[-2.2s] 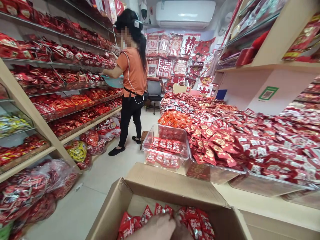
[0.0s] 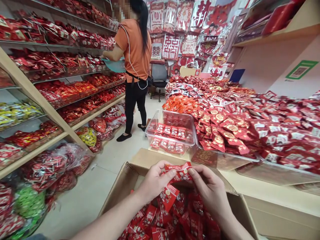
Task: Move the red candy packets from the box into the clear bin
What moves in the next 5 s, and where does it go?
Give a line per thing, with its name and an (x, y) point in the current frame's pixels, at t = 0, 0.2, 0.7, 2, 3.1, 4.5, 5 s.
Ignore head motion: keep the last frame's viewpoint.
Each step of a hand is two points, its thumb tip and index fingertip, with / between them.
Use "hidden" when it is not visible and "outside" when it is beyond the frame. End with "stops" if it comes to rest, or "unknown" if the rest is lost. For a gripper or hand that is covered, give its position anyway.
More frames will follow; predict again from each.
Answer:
red candy packet: (169, 197) (165, 192) (169, 198) (160, 191) stops
left hand: (176, 170)/(176, 170) (171, 164)/(173, 159) (176, 173)/(174, 160) (166, 167)/(168, 165) stops
right hand: (191, 172)/(189, 174) (192, 184)/(186, 179) (180, 182)/(179, 171) (154, 146)/(159, 143) (165, 134)/(167, 132) (173, 146)/(172, 144) (171, 150)/(170, 148)

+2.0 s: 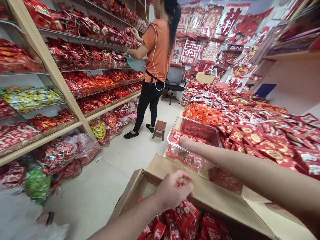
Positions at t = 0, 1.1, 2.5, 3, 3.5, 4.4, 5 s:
red candy packet: (186, 213) (185, 212) (187, 211) (187, 212) (187, 211) (204, 185) (203, 184)
left hand: (192, 185)/(193, 183) (193, 185)/(194, 184) (193, 185)/(194, 184) (193, 185)/(194, 183) (192, 185)/(193, 184) (213, 194)/(204, 184) (209, 188)/(195, 162)
right hand: (173, 153)/(178, 151) (185, 142)/(187, 140) (192, 157)/(191, 155) (191, 161)/(190, 159) unknown

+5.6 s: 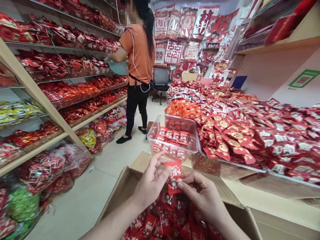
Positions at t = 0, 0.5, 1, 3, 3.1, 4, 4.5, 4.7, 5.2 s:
red candy packet: hidden hidden hidden (179, 199) (184, 194) (182, 178) (181, 189) (180, 189) (178, 135)
left hand: (169, 169)/(165, 153) (159, 167)/(164, 162) (160, 169)/(164, 167) (186, 213)/(190, 185) (189, 203)/(191, 184) (186, 182)/(179, 162) (184, 185)/(178, 166) (182, 181)/(176, 166) (163, 163)/(163, 158)
right hand: (182, 182)/(183, 184) (170, 143)/(173, 141) unknown

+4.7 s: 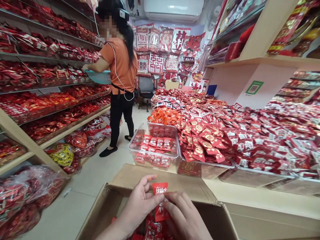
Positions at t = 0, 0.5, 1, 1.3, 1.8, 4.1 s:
red candy packet: (161, 200) (160, 144) hidden hidden hidden hidden
left hand: (162, 191)/(158, 175) (145, 175)/(146, 168) (145, 178)/(148, 175) (144, 179)/(148, 177) (145, 179)/(148, 177) (163, 203)/(166, 188)
right hand: (167, 214)/(161, 203) (160, 145)/(159, 143) (159, 159)/(159, 156) (160, 156)/(160, 157) (159, 155)/(159, 154) (165, 192)/(170, 198)

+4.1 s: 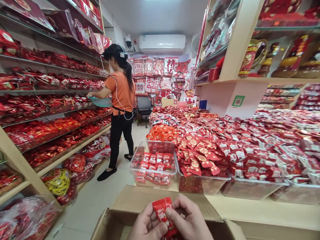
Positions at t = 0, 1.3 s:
left hand: (167, 223)/(169, 207) (163, 213)/(168, 208)

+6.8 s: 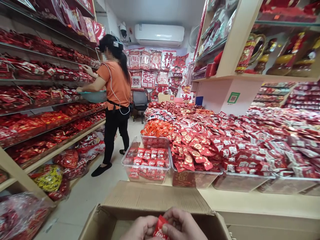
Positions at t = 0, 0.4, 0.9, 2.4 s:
red candy packet: (161, 229) (166, 221) (168, 211) (163, 218)
right hand: (164, 228)/(162, 227) (175, 207)/(174, 205) (175, 205)/(174, 210) (167, 217)/(165, 218)

